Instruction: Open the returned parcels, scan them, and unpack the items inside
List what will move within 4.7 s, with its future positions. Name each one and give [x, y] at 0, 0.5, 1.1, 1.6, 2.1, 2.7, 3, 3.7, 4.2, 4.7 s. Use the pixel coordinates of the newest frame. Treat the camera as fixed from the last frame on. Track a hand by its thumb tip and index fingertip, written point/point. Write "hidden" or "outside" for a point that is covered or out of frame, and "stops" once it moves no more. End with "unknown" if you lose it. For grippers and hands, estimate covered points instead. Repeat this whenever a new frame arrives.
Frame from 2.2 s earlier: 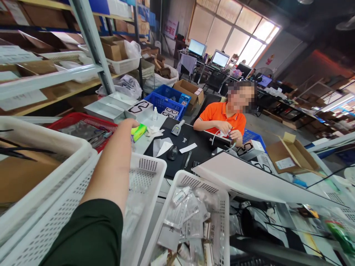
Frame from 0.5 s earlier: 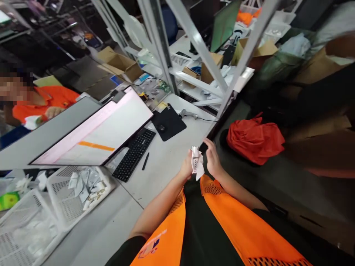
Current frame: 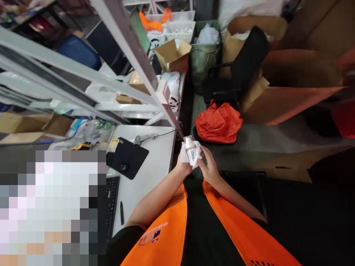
white tissue: [194, 157] [210, 120] [240, 97] [245, 78] [245, 70] [249, 72] [251, 72] [249, 77] [243, 82] [247, 80]
small white spray bottle: [190, 150] [207, 112] [237, 94] [240, 73] [239, 65] [245, 69] [246, 69] [246, 74] [243, 76] [253, 68]
left hand: [186, 139]/[196, 143] [212, 107]/[214, 115] [237, 90]/[240, 95] [241, 65]/[247, 74] [250, 59]/[246, 68] [240, 61]/[241, 67] [251, 61]/[245, 67] [256, 69]/[249, 73] [238, 74]/[248, 79] [245, 72]/[251, 80]
right hand: [199, 160]/[200, 147] [210, 120]/[211, 116] [241, 97]/[237, 99] [248, 75]/[241, 81] [245, 68]/[241, 76] [253, 67]/[242, 76] [249, 72]/[242, 77] [248, 72]/[243, 84] [251, 64]/[241, 69] [264, 53]/[253, 63]

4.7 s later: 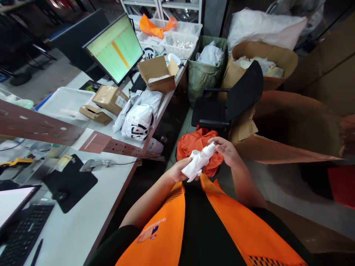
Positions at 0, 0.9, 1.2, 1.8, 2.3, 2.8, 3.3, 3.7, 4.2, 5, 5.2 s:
white tissue: [194, 166] [187, 171] [186, 168] [183, 163] [175, 163] [155, 151] [130, 139] [142, 144] [152, 137] [178, 75] [182, 61]
small white spray bottle: [205, 154] [192, 158] [196, 155] [188, 153] [180, 153] [164, 142] [139, 135] [147, 135] hidden hidden hidden
left hand: [191, 158]/[204, 163] [188, 154]/[194, 154] [182, 155]/[192, 159] [182, 150]/[186, 160] [176, 151]/[177, 161] [151, 145]/[162, 144] [132, 132]/[141, 130] [140, 140]/[149, 142] [155, 137]/[157, 140] [181, 70]/[181, 74] [185, 55]/[185, 62]
right hand: [216, 146]/[209, 143] [205, 151]/[198, 143] [207, 151]/[201, 144] [191, 147]/[190, 147] [179, 147]/[181, 148] [169, 142]/[165, 136] [151, 134]/[149, 132] [148, 133]/[144, 130] [151, 130]/[151, 128] [177, 68]/[179, 71] [183, 57]/[184, 61]

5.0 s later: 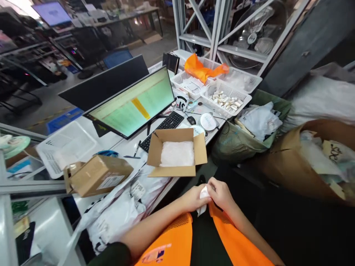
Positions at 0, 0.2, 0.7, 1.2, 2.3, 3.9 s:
white tissue: [203, 199] [219, 177] [229, 159] [188, 158] [218, 128] [239, 114]
small white spray bottle: hidden hidden [233, 153] [180, 153] [218, 133] [214, 106]
left hand: [212, 199]/[210, 194] [229, 174]/[225, 175] [236, 153]/[233, 162] [178, 147]/[187, 156] [229, 130]/[219, 128] [199, 96]/[209, 94]
right hand: [207, 184]/[209, 189] [223, 165]/[224, 168] [239, 151]/[233, 148] unknown

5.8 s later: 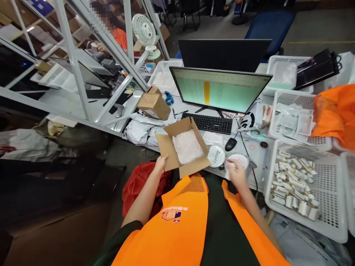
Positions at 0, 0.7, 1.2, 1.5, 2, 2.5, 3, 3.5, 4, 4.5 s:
white tissue: [229, 171] hidden hidden hidden [174, 149] [161, 153] [163, 160] [162, 151] [167, 150] [184, 147]
open cardboard box: [184, 148] [179, 155] [172, 145] [172, 144] [174, 146] [176, 139] stops
white bubble wrap: [187, 146] [181, 149] [186, 163] [189, 163] [177, 144] [179, 137] stops
left hand: [170, 153]/[169, 154] [160, 164]/[161, 164] [153, 158]/[156, 158] [154, 153]/[152, 146] [159, 152]/[159, 144] [158, 152]/[164, 152] [163, 162]/[168, 162] [158, 155]/[166, 153] [166, 153]/[169, 154] [186, 147]/[189, 142]
right hand: [221, 161]/[220, 159] [172, 146]/[173, 144] [181, 174]/[179, 167] [181, 173]/[179, 167] [171, 152]/[174, 140] [158, 154]/[162, 156] [182, 153]/[178, 143] [186, 147]/[179, 137] [182, 147]/[180, 137] [177, 158]/[184, 146]

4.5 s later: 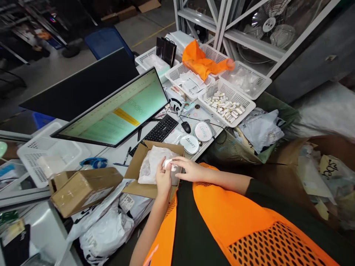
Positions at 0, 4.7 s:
right hand: [175, 176]/[168, 163] [236, 85]/[231, 89]

